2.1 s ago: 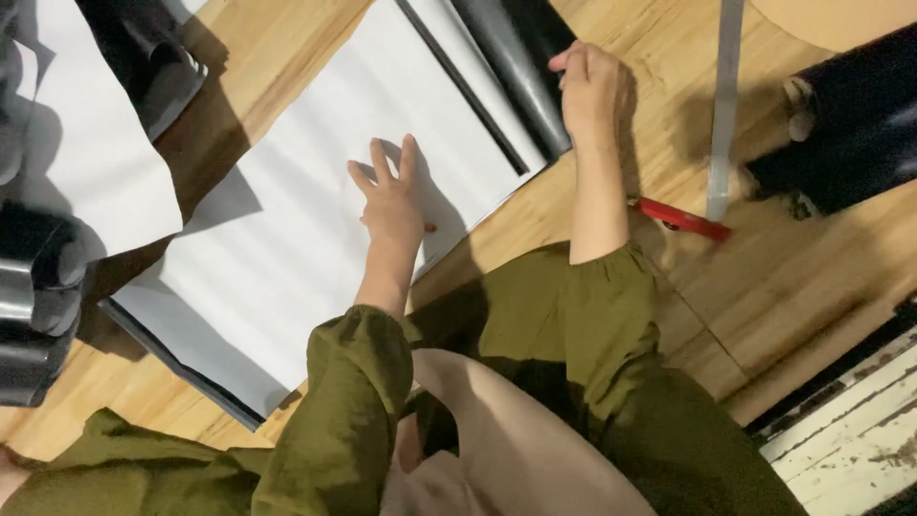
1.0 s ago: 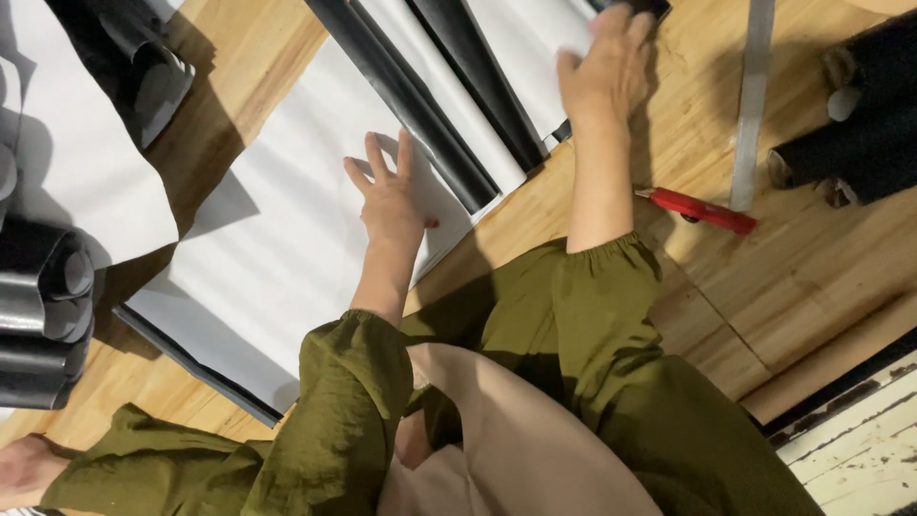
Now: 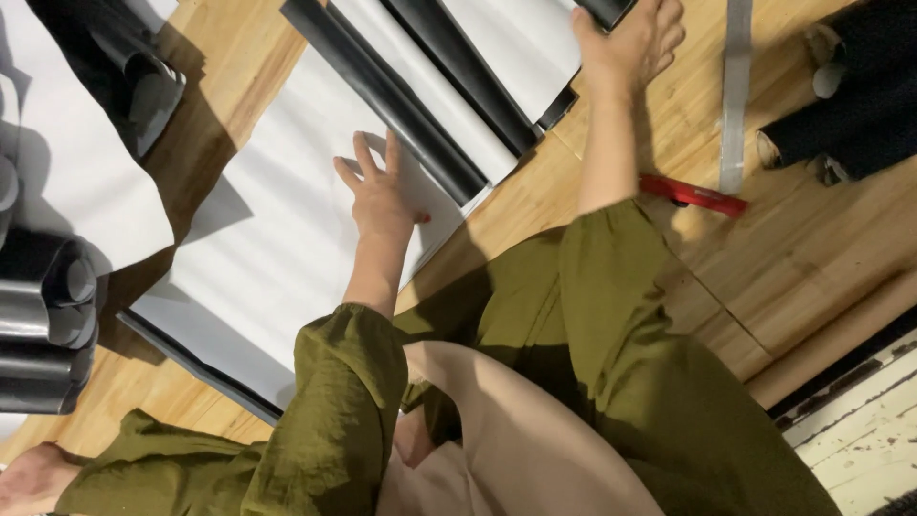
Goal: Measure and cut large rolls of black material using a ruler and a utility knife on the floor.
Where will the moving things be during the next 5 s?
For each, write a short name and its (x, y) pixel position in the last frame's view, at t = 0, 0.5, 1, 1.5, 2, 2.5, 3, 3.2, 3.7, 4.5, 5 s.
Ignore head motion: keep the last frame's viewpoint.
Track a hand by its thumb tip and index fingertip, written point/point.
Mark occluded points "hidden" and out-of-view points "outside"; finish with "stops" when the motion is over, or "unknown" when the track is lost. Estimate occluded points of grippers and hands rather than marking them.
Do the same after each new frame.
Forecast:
roll of black material: (605, 11) (512, 21) (470, 27) outside outside outside (523, 2) outside outside outside outside
left hand: (422, 220)/(387, 129) (426, 216)/(387, 138) (429, 222)/(368, 147) (427, 222)/(360, 145) (421, 225)/(363, 151) (425, 224)/(357, 154) (427, 223)/(393, 162) (429, 224)/(387, 154) (428, 226)/(382, 157) (421, 223)/(391, 138) (380, 225)/(391, 136)
right hand: (580, 14)/outside (511, 56)/(510, 12) (500, 116)/(509, 19) (554, 11)/outside (474, 41)/outside (438, 173)/(373, 146) (441, 129)/(443, 66) (442, 83)/(474, 3) (423, 35)/outside (544, 7)/outside unknown

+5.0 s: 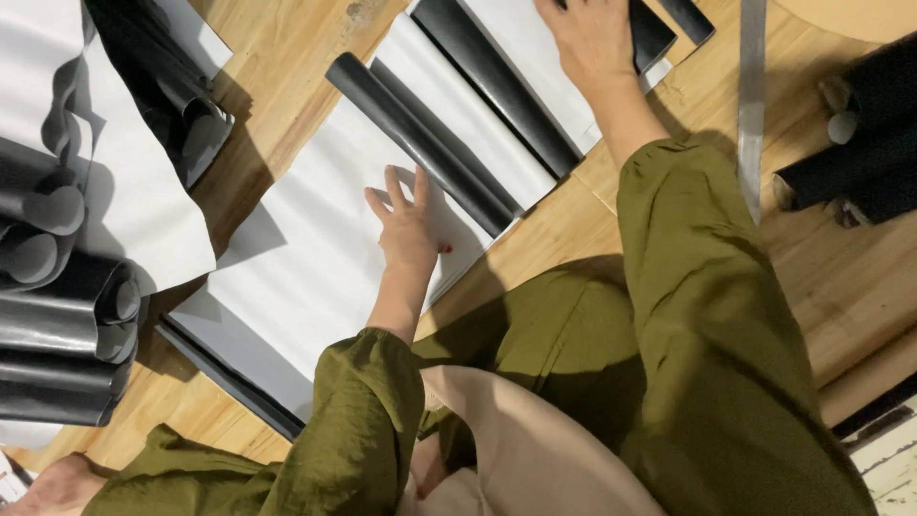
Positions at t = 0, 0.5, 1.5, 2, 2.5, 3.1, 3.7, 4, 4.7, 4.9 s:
white-backed black sheet: (335, 251) (335, 251) (335, 251) (330, 247) (334, 246) (299, 280) (278, 301) (283, 300) (294, 293) (296, 290)
roll of black material: (622, 30) (638, 32) (616, 63) (523, 103) stops
left hand: (404, 250)/(418, 168) (400, 247)/(424, 167) (398, 244)/(420, 162) (439, 245)/(402, 169) (402, 278)/(357, 233) (266, 371)/(228, 356) (238, 376)/(227, 390) (238, 379)/(225, 393) (243, 379)/(229, 388) (242, 379)/(230, 386)

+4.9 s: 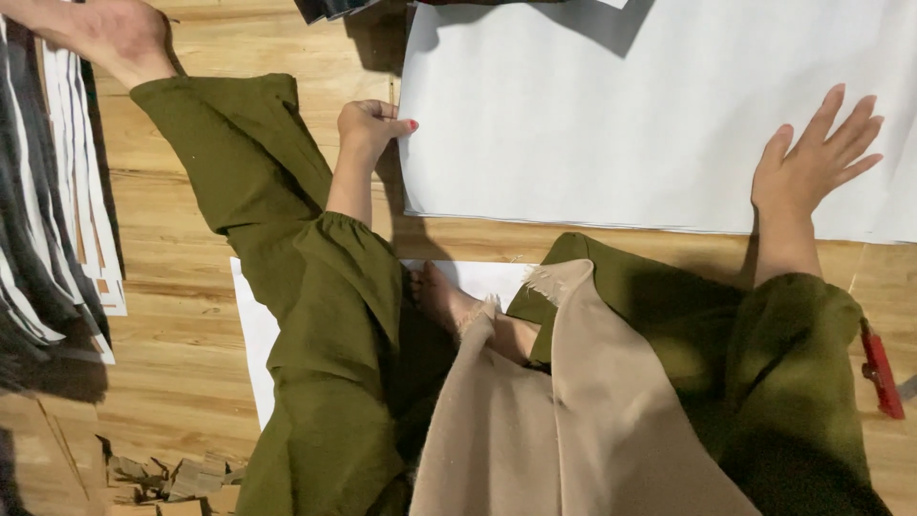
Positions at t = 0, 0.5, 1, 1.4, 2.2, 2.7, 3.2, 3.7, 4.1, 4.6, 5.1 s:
metal ruler: (908, 387) (908, 387) (908, 387) (908, 387) (908, 387) (908, 387) (908, 387) (908, 387) (908, 387) outside (830, 94)
white-backed black sheet: (640, 115) (609, 123) (581, 138) (570, 128) (578, 134) (561, 132) (657, 140) (659, 126) stops
left hand: (418, 126)/(400, 121) (388, 123)/(372, 115) (359, 133)/(343, 134) (359, 137)/(345, 123) (353, 132)/(337, 135) (335, 134)/(313, 134) (398, 114)/(356, 80) (741, 169)/(818, 95) (753, 197)/(832, 77) (765, 195)/(842, 76) (752, 191)/(804, 86)
right hand: (790, 134)/(842, 89) (783, 139)/(850, 104) (758, 147)/(822, 113) (467, 135)/(474, 92) (745, 168)/(803, 145) (717, 209)/(811, 141) (710, 209)/(827, 124) (717, 207)/(817, 122) outside outside (772, 205)/(785, 209)

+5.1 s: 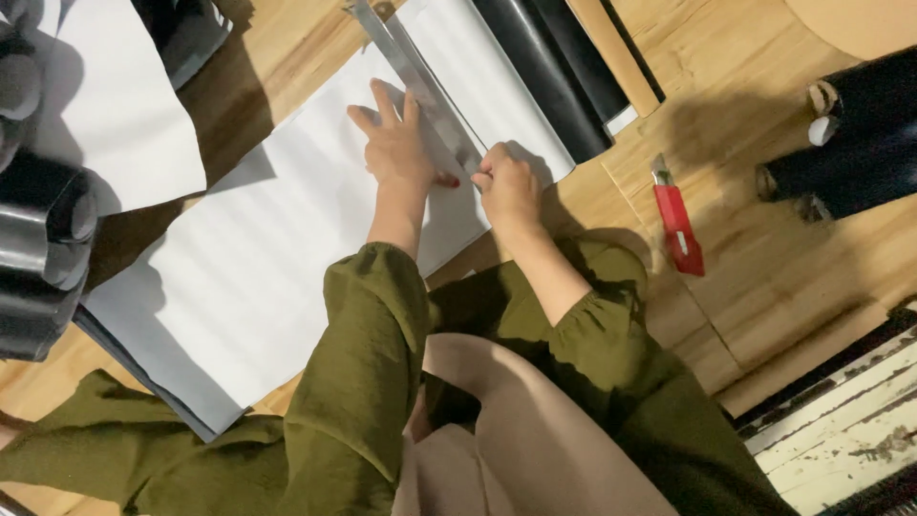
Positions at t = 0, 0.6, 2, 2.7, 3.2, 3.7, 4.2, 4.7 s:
metal ruler: (418, 86) (434, 103) (444, 109) (450, 109) (453, 111) (455, 114) (461, 124) (465, 125)
left hand: (454, 181)/(407, 87) (455, 182)/(411, 72) (457, 183)/(408, 78) (462, 183)/(418, 73) (478, 164)/(419, 72) (479, 165)/(417, 68) stops
right hand: (478, 176)/(487, 174) (482, 199)/(515, 167) (508, 219)/(541, 195) (511, 218)/(542, 202) (511, 219)/(541, 205) (509, 219)/(542, 205) (627, 190)/(671, 192) (681, 181)/(688, 154)

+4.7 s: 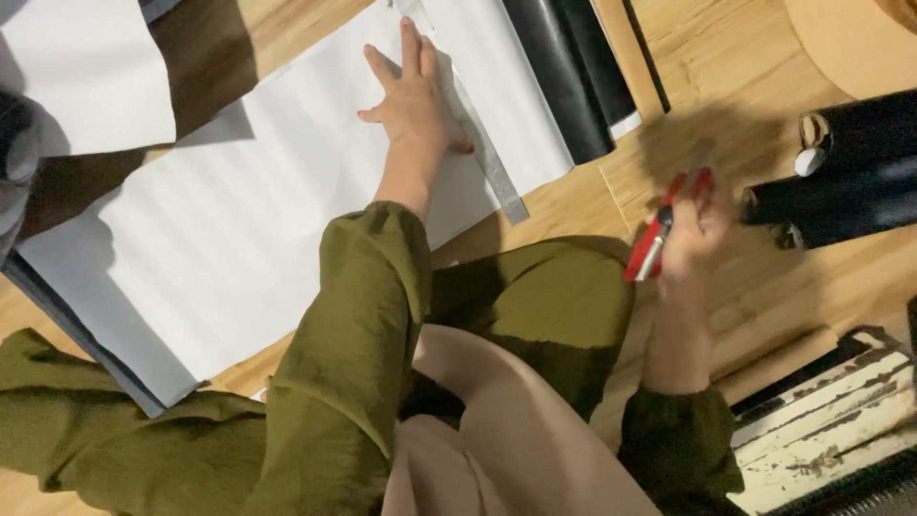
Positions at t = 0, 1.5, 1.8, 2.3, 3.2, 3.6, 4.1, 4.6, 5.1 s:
red utility knife: (666, 222) (428, 31) (445, 61) (516, 193) (453, 78) (432, 38) (513, 198) (525, 196) (433, 38)
metal ruler: (467, 112) (472, 142) (478, 150) (472, 121) (460, 119) (462, 127) (471, 125) (462, 124) (459, 125)
left hand: (473, 155)/(419, 39) (402, 126)/(415, 33) (417, 120)/(419, 35) (472, 157)/(418, 59) (409, 130)/(411, 32) (419, 132)/(412, 30) (441, 147)/(419, 76) (427, 144)/(413, 34) (453, 151)/(422, 34)
right hand: (676, 197)/(687, 171) (446, 63)/(427, 9) (456, 78)/(432, 27) (528, 243)/(519, 192) (467, 119)/(450, 57) (435, 53)/(429, 20) (524, 238)/(512, 189) (531, 223)/(521, 174) (431, 44)/(432, 24)

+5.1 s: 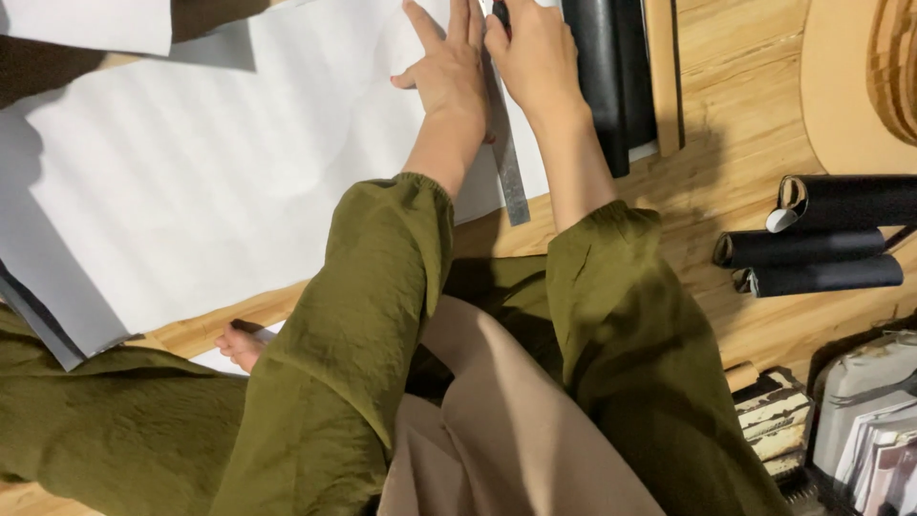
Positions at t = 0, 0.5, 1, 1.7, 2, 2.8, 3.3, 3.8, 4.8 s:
red utility knife: (500, 13) (540, 211) (557, 242) (539, 202) (531, 186) (510, 33) hidden hidden (504, 22)
left hand: (484, 137)/(484, 3) (492, 143)/(455, 65) (453, 112)/(475, 2) (492, 142)/(468, 48) (477, 147)/(455, 86) (484, 140)/(471, 11) (480, 138)/(462, 49) (489, 142)/(463, 61) (483, 140)/(472, 3)
right hand: (496, 19)/outside (543, 243)/(542, 190) (561, 263)/(558, 212) (506, 36)/(515, 39) (531, 216)/(530, 162) (507, 36)/(513, 24) unknown

